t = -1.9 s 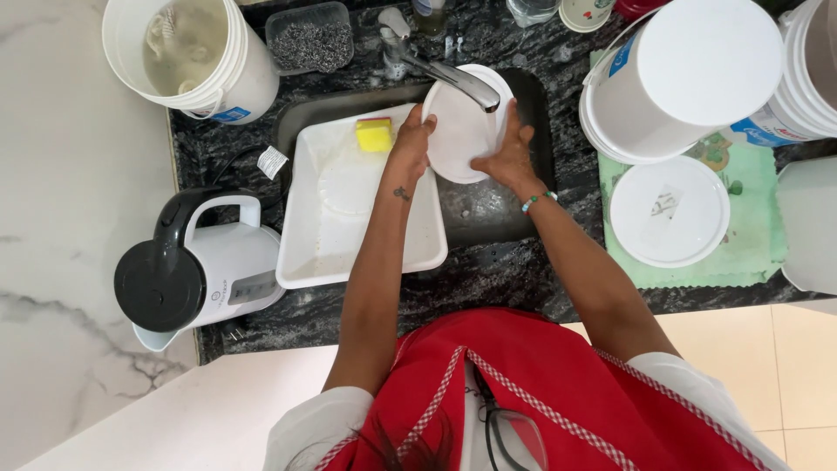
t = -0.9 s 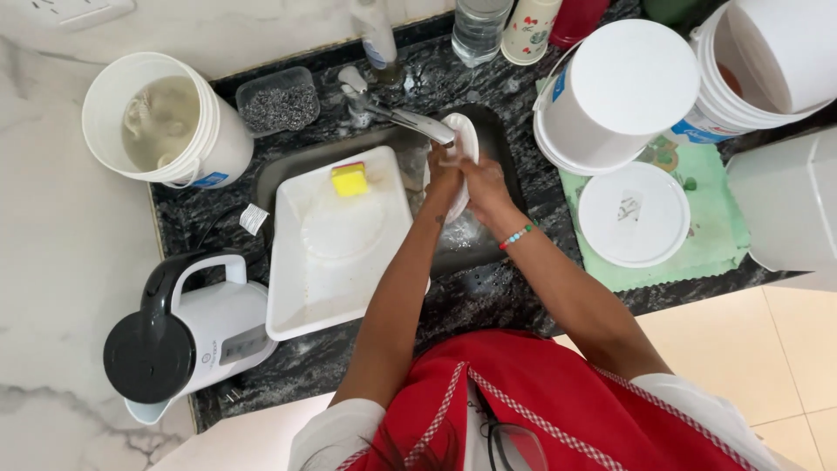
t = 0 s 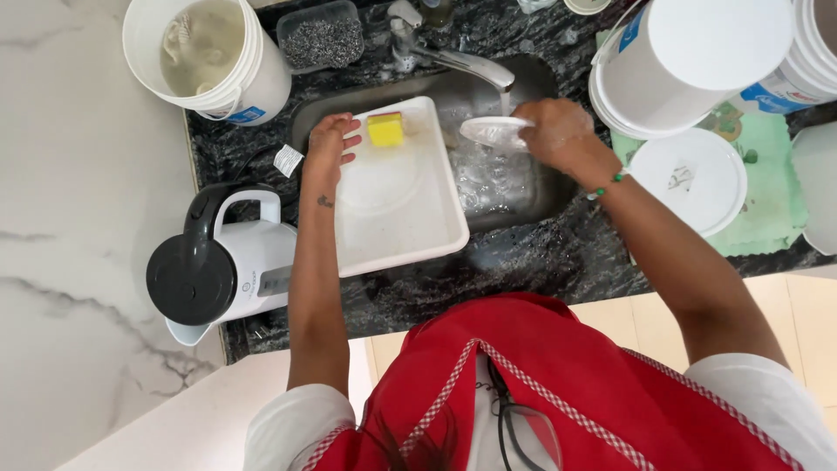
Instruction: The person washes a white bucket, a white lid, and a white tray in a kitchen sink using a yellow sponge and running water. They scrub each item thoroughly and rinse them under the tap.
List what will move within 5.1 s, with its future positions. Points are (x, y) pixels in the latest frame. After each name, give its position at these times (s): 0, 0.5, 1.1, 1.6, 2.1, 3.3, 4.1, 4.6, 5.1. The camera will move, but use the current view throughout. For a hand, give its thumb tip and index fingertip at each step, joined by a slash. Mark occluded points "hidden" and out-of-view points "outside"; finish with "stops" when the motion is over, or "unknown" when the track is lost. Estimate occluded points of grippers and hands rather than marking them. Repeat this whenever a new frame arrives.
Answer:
round white plastic lid: (498, 131) (536, 91) (712, 218) (660, 212) stops
round white plastic lid: (375, 175) (375, 175) (375, 175) (375, 175) (389, 190) (326, 171) (342, 169) (342, 173) (289, 176)
white rectangular plastic tray: (387, 187) (386, 193) (383, 200) (376, 200) (353, 217) stops
yellow and pink sponge: (385, 130) (385, 130) (385, 130) (385, 130) (395, 166) (310, 166) (398, 196) (344, 214) (338, 216)
left hand: (347, 119)/(352, 115) (349, 147)/(353, 147) (347, 157)/(339, 161) (350, 162)/(347, 170) (356, 174)/(354, 181) (286, 147)/(298, 135) (314, 163)/(316, 132) (302, 147)/(322, 128) (261, 155)/(282, 138)
right hand: (521, 135)/(513, 126) (581, 86)/(587, 52) (684, 237)/(680, 243) (458, 169)/(449, 153) (397, 170)/(402, 152) (318, 153)/(335, 151) (414, 202)/(410, 182) (346, 188)/(356, 175) (351, 206)/(360, 201)

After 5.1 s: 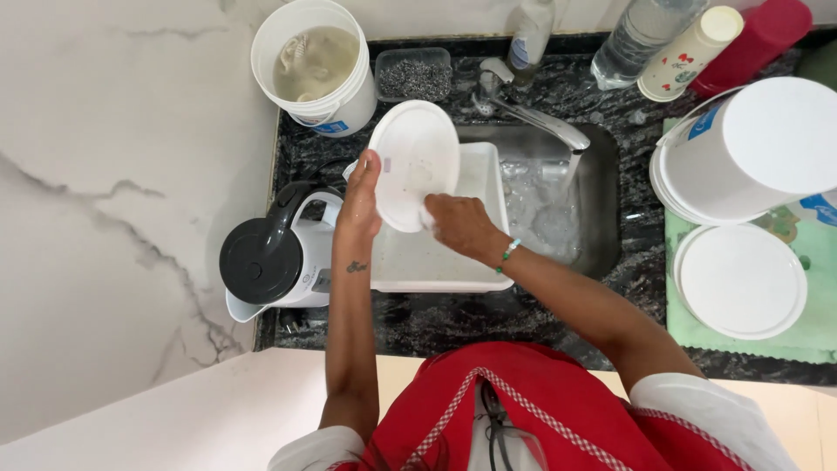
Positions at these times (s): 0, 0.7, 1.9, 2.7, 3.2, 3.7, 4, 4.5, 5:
round white plastic lid: (415, 165) (589, 184) (542, 204) (561, 210) (536, 187) (558, 203) (543, 200) (566, 204) (544, 197)
yellow and pink sponge: (432, 216) (479, 167) stops
left hand: (373, 147)/(389, 137) (557, 153)/(547, 152) (521, 178)/(513, 175) (562, 176)/(549, 156) (556, 186)/(546, 164) (534, 172)/(518, 170) (556, 219)/(543, 211) (520, 184)/(507, 159) (540, 172)/(529, 163)
right hand: (426, 214)/(436, 212) (634, 164)/(626, 162) (577, 182)/(589, 174) (593, 185)/(591, 179) (538, 162)/(540, 162) (575, 159)/(584, 180) (521, 151)/(532, 157) (575, 178)/(566, 167) (535, 175)/(558, 157)

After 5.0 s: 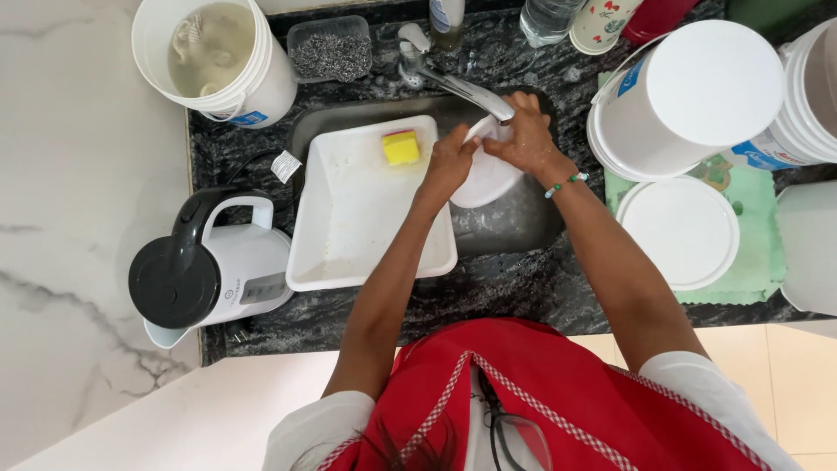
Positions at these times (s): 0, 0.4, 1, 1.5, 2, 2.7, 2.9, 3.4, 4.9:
round white plastic lid: (485, 164) (482, 159) (465, 146) (488, 163) (491, 167) (469, 153) (479, 156) (477, 151) (522, 175)
left hand: (481, 136)/(472, 127) (482, 136)/(477, 127) (452, 130)/(450, 124) (480, 139)/(482, 128) (482, 142)/(486, 131) (457, 144)/(459, 131) (476, 147)/(480, 131) (467, 142)/(473, 126) (533, 106)/(504, 97)
right hand: (478, 140)/(499, 119) (494, 136)/(503, 120) (505, 145)/(499, 143) (483, 136)/(497, 123) (507, 128)/(501, 127) (490, 126)/(491, 125) (480, 128)/(489, 122) (483, 125)/(492, 122) (539, 138)/(535, 146)

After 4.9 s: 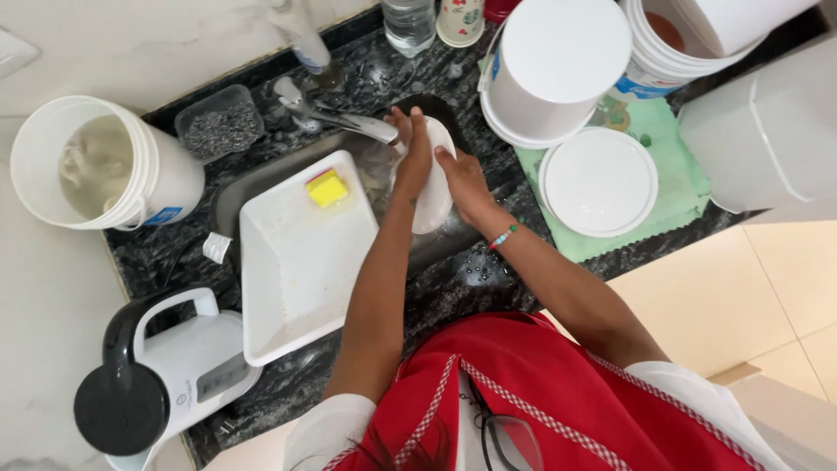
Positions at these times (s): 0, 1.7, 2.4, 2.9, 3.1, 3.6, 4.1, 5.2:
round white plastic lid: (429, 177) (608, 181) (606, 196) stops
white rectangular plastic tray: (316, 256) (329, 253) (375, 243) (394, 238) (397, 234) (381, 227) (376, 250) (395, 219)
yellow and pink sponge: (327, 188) (327, 188) (327, 188) (360, 181) (371, 185) (294, 239) (275, 261) (242, 216)
left hand: (416, 112)/(394, 111) (271, 195)/(279, 198) (305, 221)/(303, 217) (380, 184)/(364, 174) (386, 169)/(373, 172) (310, 229)/(300, 222) (284, 246)/(271, 245) (258, 209)/(243, 202)
right hand: (426, 140)/(433, 146) (585, 233)/(573, 206) (430, 226)/(420, 194) (443, 226)/(437, 190) (443, 235)/(438, 195) (424, 245)/(413, 200) (416, 274)/(438, 248) (465, 202)/(467, 188)

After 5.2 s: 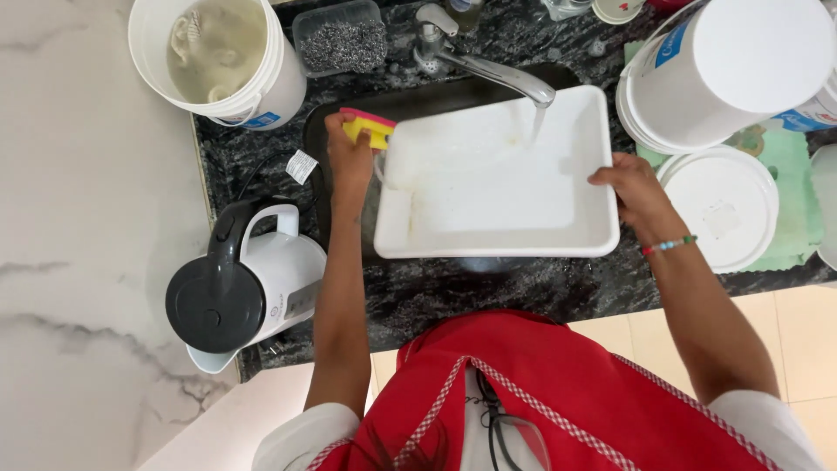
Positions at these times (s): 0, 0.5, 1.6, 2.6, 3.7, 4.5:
white rectangular plastic tray: (497, 177) (556, 190) (513, 205) (520, 192) (517, 192) (513, 189)
yellow and pink sponge: (369, 128) (439, 124) (482, 142) (505, 126) (530, 96) (460, 177)
left hand: (364, 129)/(351, 117) (430, 125)/(417, 108) (434, 167)/(418, 162) (446, 161)/(429, 148) (439, 165)/(428, 144) (448, 153)/(438, 132)
right hand: (585, 176)/(587, 162) (584, 256)/(593, 260) (484, 137)/(481, 137) (499, 131)/(507, 124) (522, 105)/(525, 119) (459, 198)/(457, 190)

